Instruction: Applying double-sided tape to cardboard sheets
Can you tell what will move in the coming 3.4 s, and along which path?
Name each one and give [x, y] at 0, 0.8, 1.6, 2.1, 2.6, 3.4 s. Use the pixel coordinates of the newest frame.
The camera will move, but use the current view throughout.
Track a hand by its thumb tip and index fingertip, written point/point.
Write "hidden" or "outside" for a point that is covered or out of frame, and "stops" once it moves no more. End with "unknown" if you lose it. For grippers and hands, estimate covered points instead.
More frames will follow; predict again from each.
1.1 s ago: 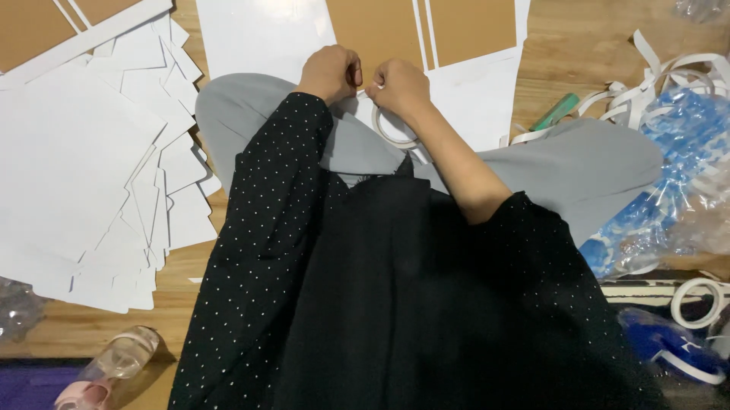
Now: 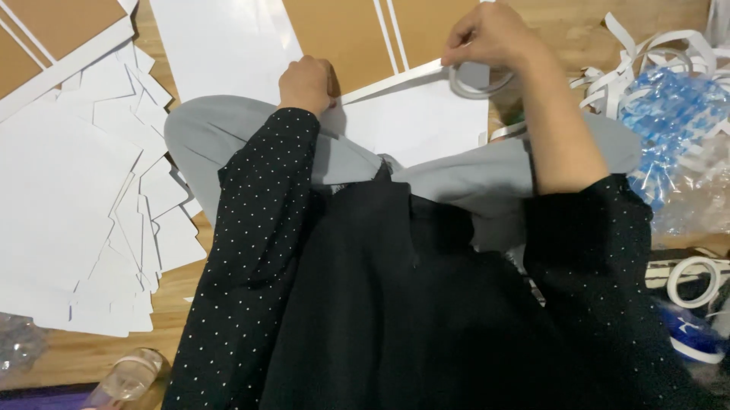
roll of white double-sided tape: [480, 72] [517, 72] hidden hidden hidden [556, 52]
left hand: [329, 104]/[324, 84] [327, 107]/[321, 94] [328, 107]/[318, 86] [404, 124]/[399, 81] [427, 106]/[428, 68] [431, 79]/[453, 55]
right hand: [445, 63]/[452, 54] [487, 50]/[499, 45] unknown

